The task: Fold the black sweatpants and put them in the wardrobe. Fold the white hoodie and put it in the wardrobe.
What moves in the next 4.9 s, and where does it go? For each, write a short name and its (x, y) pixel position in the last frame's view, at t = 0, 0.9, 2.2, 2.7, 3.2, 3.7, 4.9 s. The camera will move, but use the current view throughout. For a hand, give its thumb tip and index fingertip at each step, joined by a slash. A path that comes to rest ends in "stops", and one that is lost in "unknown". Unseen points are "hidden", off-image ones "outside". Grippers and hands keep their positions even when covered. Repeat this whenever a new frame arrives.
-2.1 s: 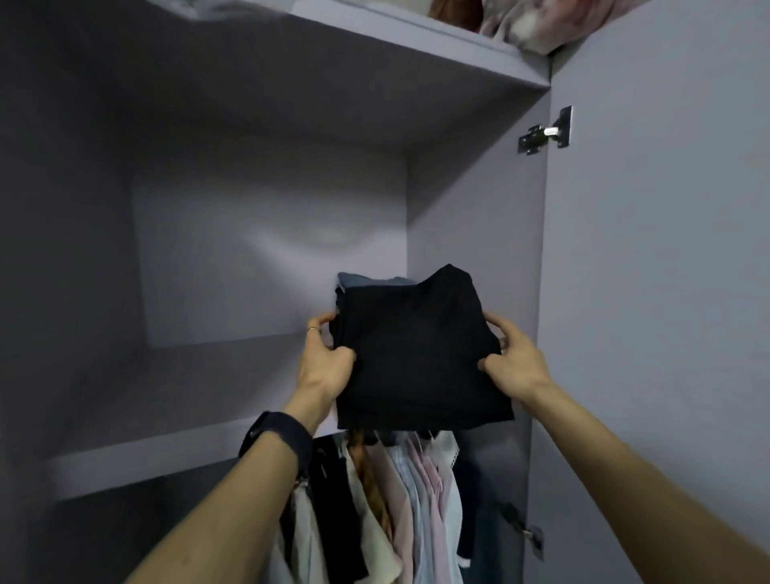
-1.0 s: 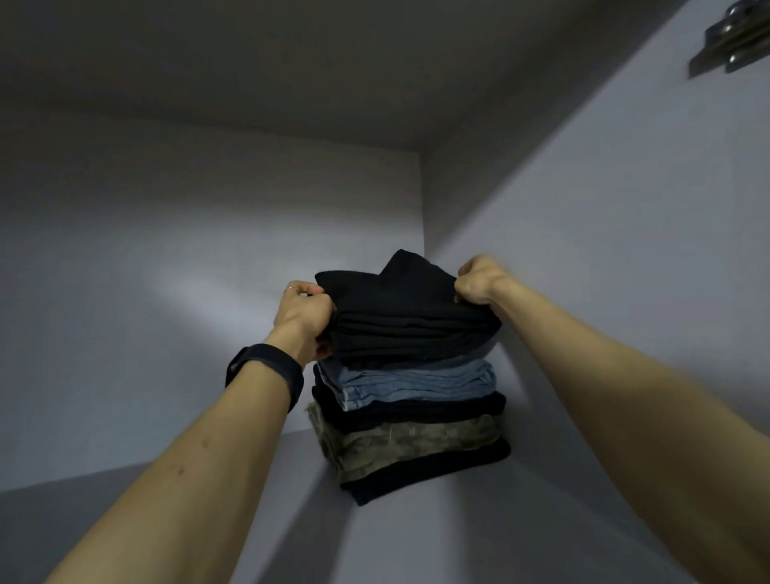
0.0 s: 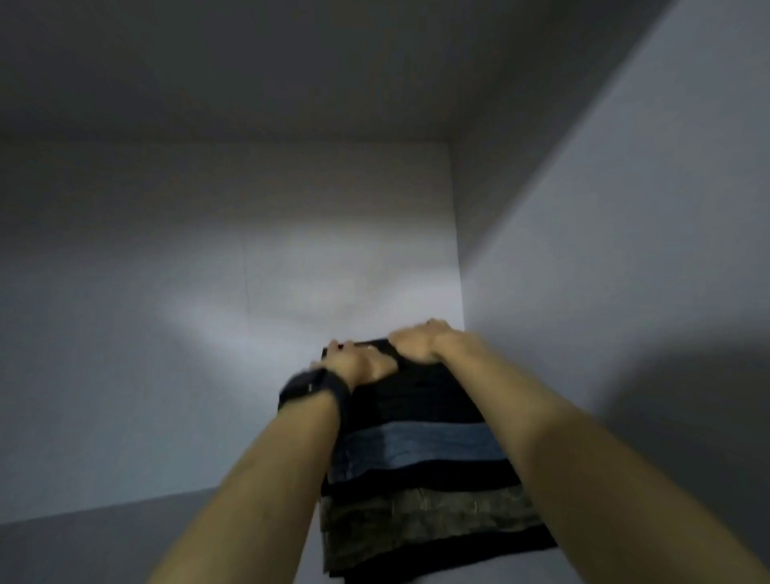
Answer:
left hand: (401, 356)/(380, 360) (371, 385)/(372, 370) unknown
right hand: (398, 338)/(401, 330) (406, 374)/(414, 367) unknown

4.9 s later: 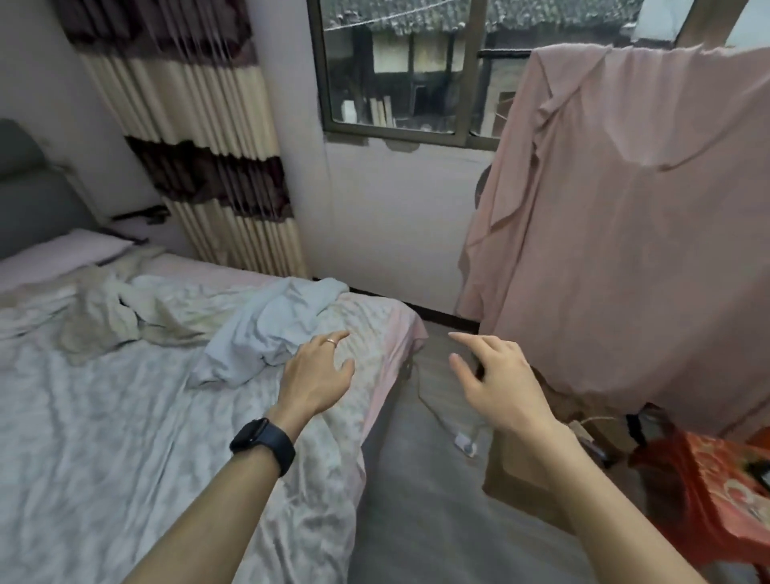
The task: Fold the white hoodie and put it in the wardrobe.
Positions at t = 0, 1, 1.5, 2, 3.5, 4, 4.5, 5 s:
white hoodie with dog print: (267, 328) (267, 328) (267, 328) (277, 319) (214, 364) (274, 401) (285, 406) (293, 425)
left hand: (349, 357)/(345, 331) (258, 312)/(245, 306) (269, 334)/(252, 324) (248, 330)/(247, 328) (90, 241)/(89, 243) (181, 300)/(186, 300) (182, 338)/(172, 334) (201, 441)/(171, 434)
right hand: (455, 357)/(451, 335) (319, 288)/(312, 280) (303, 312)/(293, 300) (292, 293)/(289, 293) (262, 209)/(263, 205) (285, 278)/(282, 278) (250, 309)/(257, 302) (242, 387)/(264, 374)

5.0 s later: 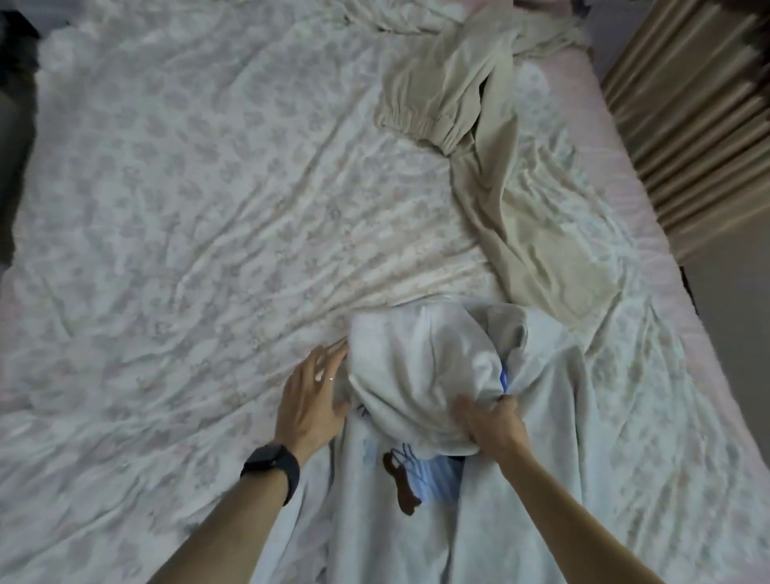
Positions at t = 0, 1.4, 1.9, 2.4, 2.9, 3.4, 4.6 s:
white hoodie with dog print: (445, 464) (469, 432) (420, 437) (411, 419) (386, 437) (358, 431) (265, 387)
left hand: (353, 398)/(342, 348) (286, 525)/(255, 508) (96, 533)/(93, 504) (70, 438)/(56, 430) (77, 478)/(78, 460) (11, 459)/(1, 467) outside
right hand: (456, 400)/(495, 405) (305, 450)/(282, 433) (238, 369)/(234, 367) (231, 400)/(234, 357) (171, 420)/(170, 375) (136, 406)/(153, 371) (66, 341)/(84, 342)

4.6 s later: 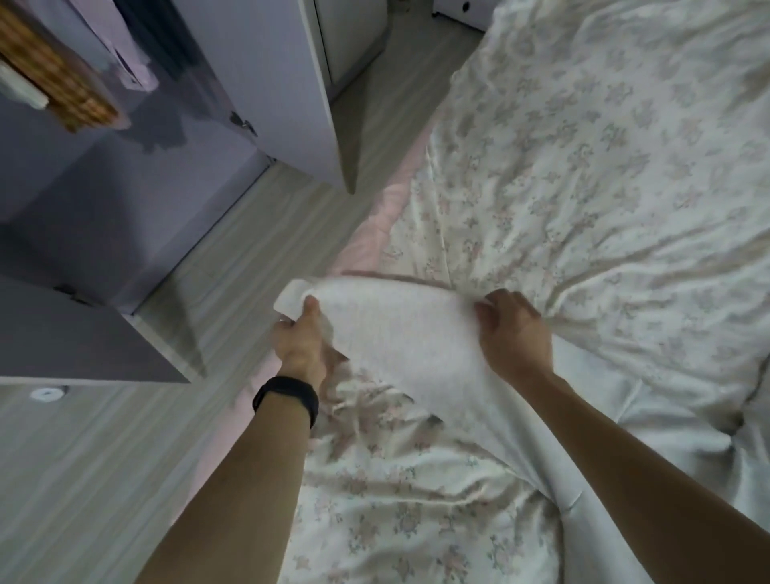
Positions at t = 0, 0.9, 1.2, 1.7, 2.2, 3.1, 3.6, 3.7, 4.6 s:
white hoodie with dog print: (626, 470) outside outside outside outside outside outside outside outside
left hand: (318, 302)/(315, 315) (630, 508)/(615, 447) outside outside outside outside outside outside outside
right hand: (485, 303)/(486, 309) outside outside outside outside outside outside outside outside

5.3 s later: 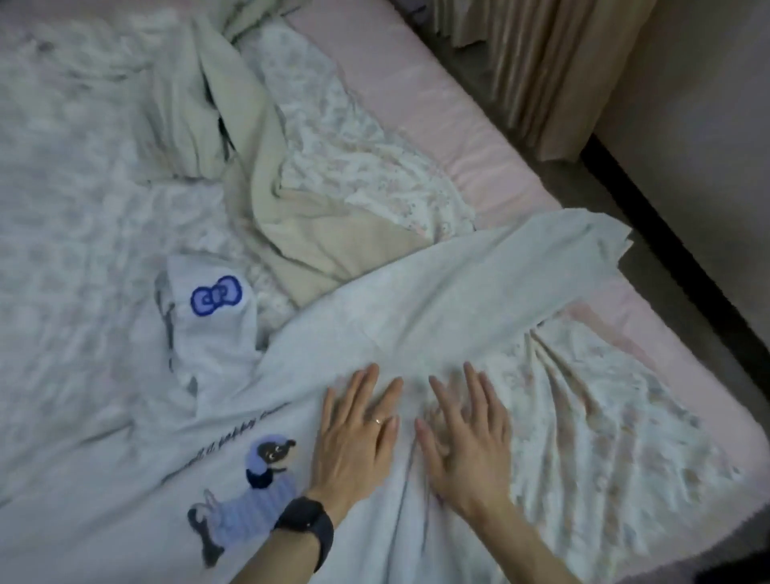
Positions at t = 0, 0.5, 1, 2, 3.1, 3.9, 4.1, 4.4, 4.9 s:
white hoodie with dog print: (283, 464) (235, 541) (229, 566) outside outside outside outside outside outside
left hand: (388, 420)/(392, 384) outside outside outside outside outside outside outside outside
right hand: (422, 422)/(438, 382) outside outside outside outside outside outside outside (323, 569)/(334, 515)

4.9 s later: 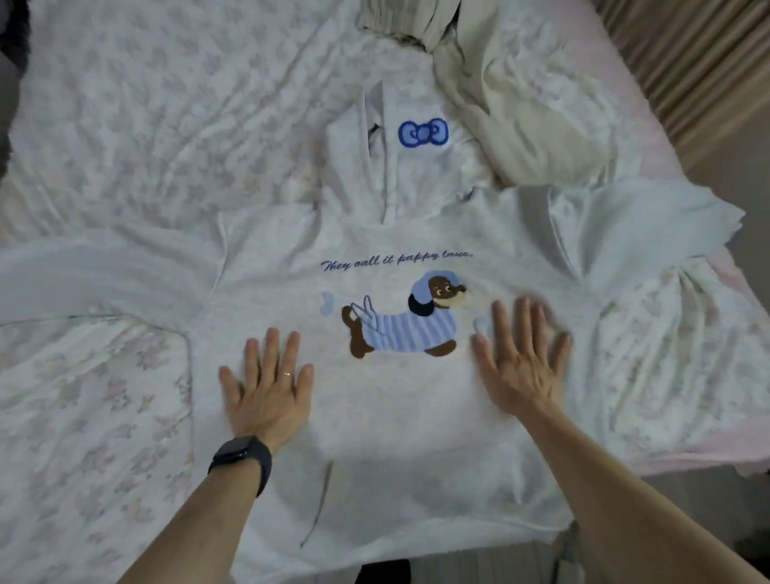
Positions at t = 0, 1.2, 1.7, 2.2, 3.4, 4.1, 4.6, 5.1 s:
white hoodie with dog print: (397, 355) (590, 238) (599, 199) (598, 214) (388, 345) (438, 315) (449, 293) (453, 296)
left hand: (303, 365)/(289, 333) (676, 183)/(665, 163) (719, 154)/(706, 161) (651, 97)/(641, 127) (301, 410)/(299, 395) (520, 211)/(498, 225) (548, 200)/(533, 212) (525, 279)/(537, 240)
right hand: (480, 337)/(500, 302) (726, 214)/(714, 242) outside outside (393, 450)/(399, 465) (578, 304)/(567, 319) (591, 297)/(588, 321) (541, 276)/(559, 255)

